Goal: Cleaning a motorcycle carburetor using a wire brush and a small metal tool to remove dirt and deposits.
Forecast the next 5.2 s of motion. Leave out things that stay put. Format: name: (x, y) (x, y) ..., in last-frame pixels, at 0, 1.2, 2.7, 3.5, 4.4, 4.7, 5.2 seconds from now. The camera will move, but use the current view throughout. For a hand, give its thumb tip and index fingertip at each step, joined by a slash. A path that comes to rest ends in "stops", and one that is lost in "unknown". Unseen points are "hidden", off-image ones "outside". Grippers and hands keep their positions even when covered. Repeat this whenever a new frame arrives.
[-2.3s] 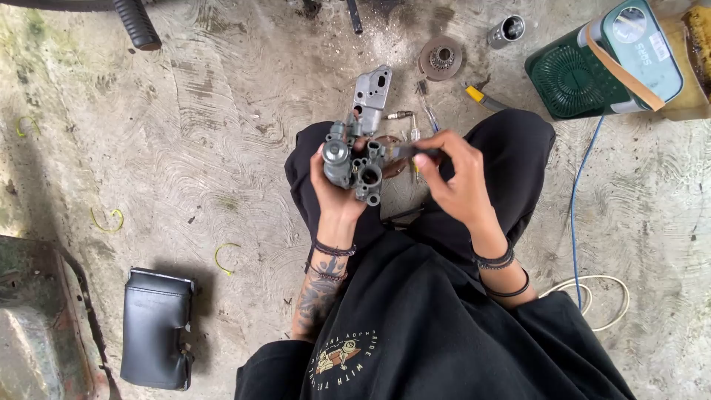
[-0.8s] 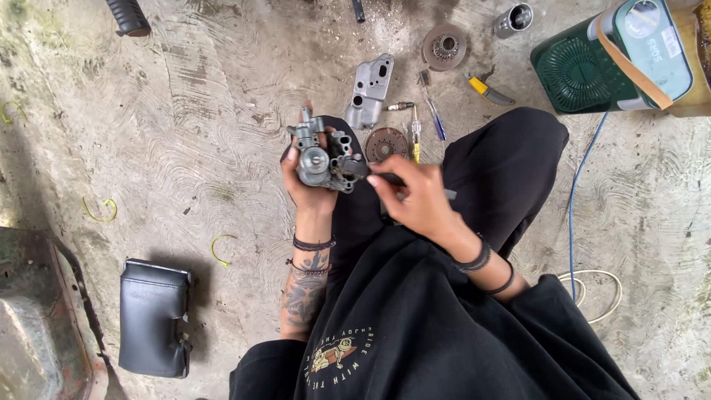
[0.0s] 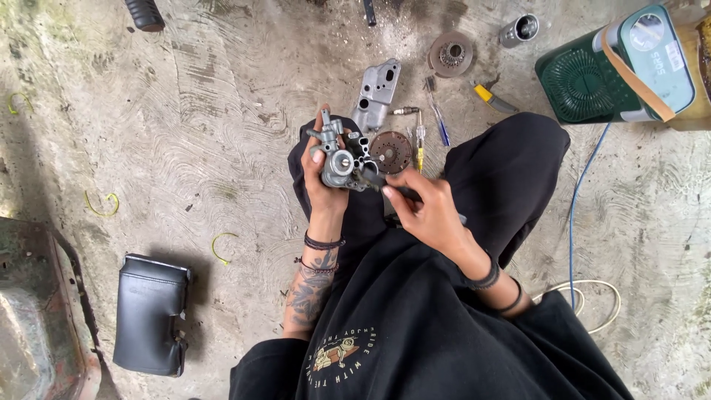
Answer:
black-handled brass wire brush: (404, 191) (388, 185) (392, 170) (389, 170) (383, 181) (386, 182) (386, 193)
left hand: (319, 152)/(321, 108) (326, 160)/(325, 113) (334, 152)/(330, 107) (333, 152)/(330, 109) (322, 147)/(323, 105) (328, 155)/(326, 112) (311, 145)/(313, 107)
right hand: (390, 189)/(387, 188) (381, 185)/(376, 180) (384, 164)/(378, 160) (382, 171)/(377, 163) (393, 187)/(368, 160) (400, 192)/(377, 166) (401, 201)/(379, 176)

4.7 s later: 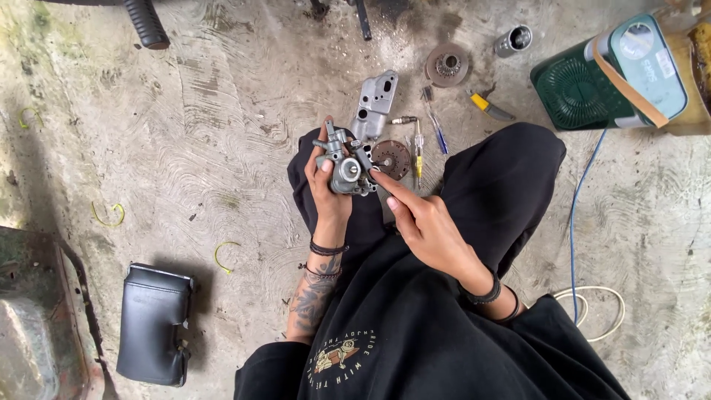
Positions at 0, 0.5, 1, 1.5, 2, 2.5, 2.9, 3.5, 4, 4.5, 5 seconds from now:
grey metal carburetor: (347, 164) (334, 160) (341, 162) (344, 156) (351, 156) (351, 160) (355, 160) (364, 152) (361, 154) (358, 157) (353, 167)
black-handled brass wire brush: (381, 191) (381, 201) (390, 213) (396, 210) (396, 191) (392, 190) (398, 188) (383, 197) (384, 199) (394, 203) (404, 190)
left hand: (326, 165)/(324, 124) (310, 156)/(312, 119) (320, 157)/(319, 120) (322, 149)/(317, 116) (327, 143)/(322, 111) (330, 149)/(329, 113) (334, 144)/(337, 116) (344, 140)/(333, 116) (339, 141)/(330, 113) (332, 144)/(328, 116) (333, 146)/(344, 119)
right hand: (395, 200)/(373, 175) (396, 210)/(374, 185) (407, 222)/(386, 200) (403, 219)/(381, 195) (393, 191)/(391, 190) (394, 183)/(387, 192) (398, 183)/(395, 190) (386, 192)/(386, 201) (387, 197)/(389, 204) (391, 199)/(395, 204) (399, 185)/(408, 196)

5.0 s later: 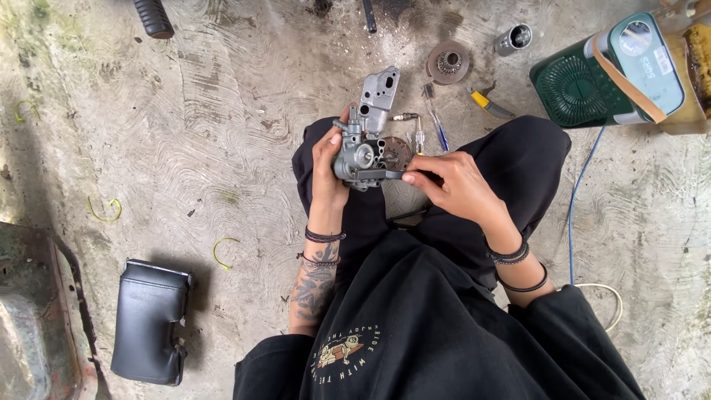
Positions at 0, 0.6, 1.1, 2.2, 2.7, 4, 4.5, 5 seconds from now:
black-handled brass wire brush: (411, 177) (393, 184) (393, 186) (402, 195) (408, 188) (412, 119) (416, 117) (420, 130)
left hand: (340, 133)/(350, 108) (328, 132)/(345, 113) (332, 133)/(349, 112) (322, 149)/(334, 118) (330, 154)/(336, 121) (366, 159)/(368, 132) (368, 161)/(368, 150) (344, 158)/(350, 120)
right hand: (406, 172)/(415, 183) (383, 180)/(392, 188) (384, 184)/(392, 187) (402, 191)/(399, 214) (410, 186)/(402, 197) (364, 165)/(396, 150) (379, 134)/(388, 142) (394, 134)/(419, 139)

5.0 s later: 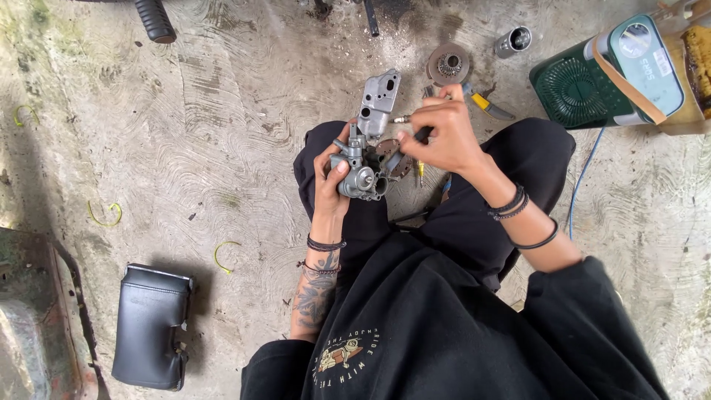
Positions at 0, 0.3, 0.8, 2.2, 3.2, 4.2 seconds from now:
black-handled brass wire brush: (423, 132) (410, 145) (412, 144) (408, 141) (402, 168) (417, 176)
left hand: (348, 161)/(354, 123) (340, 143)/(354, 118) (337, 141)/(352, 121) (336, 146)/(352, 125) (341, 136)/(350, 110) (342, 138)/(351, 113)
right hand: (398, 137)/(423, 142) (373, 171)/(399, 155) (369, 178)/(399, 157) (376, 166)/(404, 151) (387, 163)/(384, 131) (400, 166)/(394, 152)

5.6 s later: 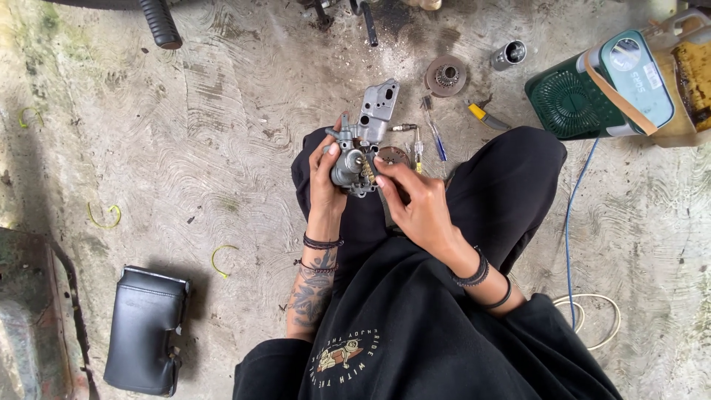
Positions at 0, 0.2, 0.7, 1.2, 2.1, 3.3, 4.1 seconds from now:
black-handled brass wire brush: (389, 189) (386, 176) (384, 183) (384, 170) (384, 169) (381, 177) (382, 185)
left hand: (336, 143)/(343, 119) (338, 143)/(342, 120) (334, 143)/(340, 119) (338, 144)/(343, 121) (339, 145)/(345, 123) (352, 143)/(353, 117) (343, 142)/(349, 120)
right hand: (378, 172)/(373, 168) (374, 158)/(366, 153) (373, 169)/(367, 162) (371, 156)/(363, 146) (372, 156)/(364, 148) (365, 159)/(359, 152) (364, 174)/(359, 170)

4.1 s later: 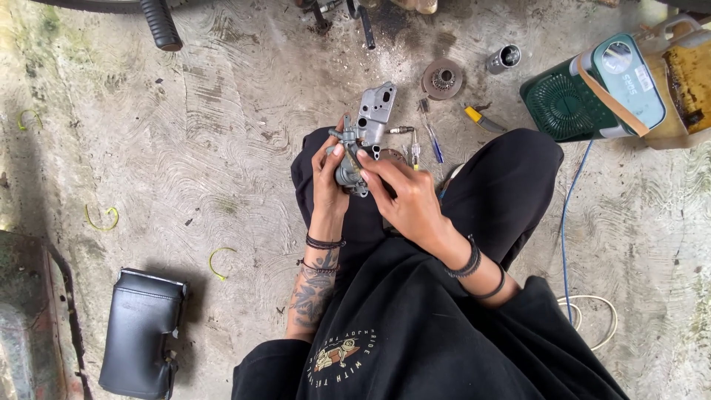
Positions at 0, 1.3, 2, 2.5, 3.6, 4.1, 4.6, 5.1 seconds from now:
grey metal carburetor: (350, 161) (354, 165) (355, 165) (357, 165) (386, 231) (426, 263) (420, 205) (421, 201)
black-handled brass wire brush: (379, 181) (388, 177) (418, 172) (411, 118) (456, 159) (508, 189) (521, 174) (505, 184)
left hand: (341, 141)/(346, 119) (340, 158)/(337, 130) (336, 154)/(334, 123) (346, 158)/(342, 124) (367, 244)/(380, 174) (438, 284)/(409, 205) (392, 192)/(438, 132) (382, 183)/(437, 160)
right hand: (361, 171)/(357, 167) (382, 164)/(374, 154) (396, 174)/(398, 155) (353, 176)/(371, 154) (435, 173)/(436, 164) (476, 196)/(483, 188) (488, 193)/(494, 176) (474, 213)/(474, 207)

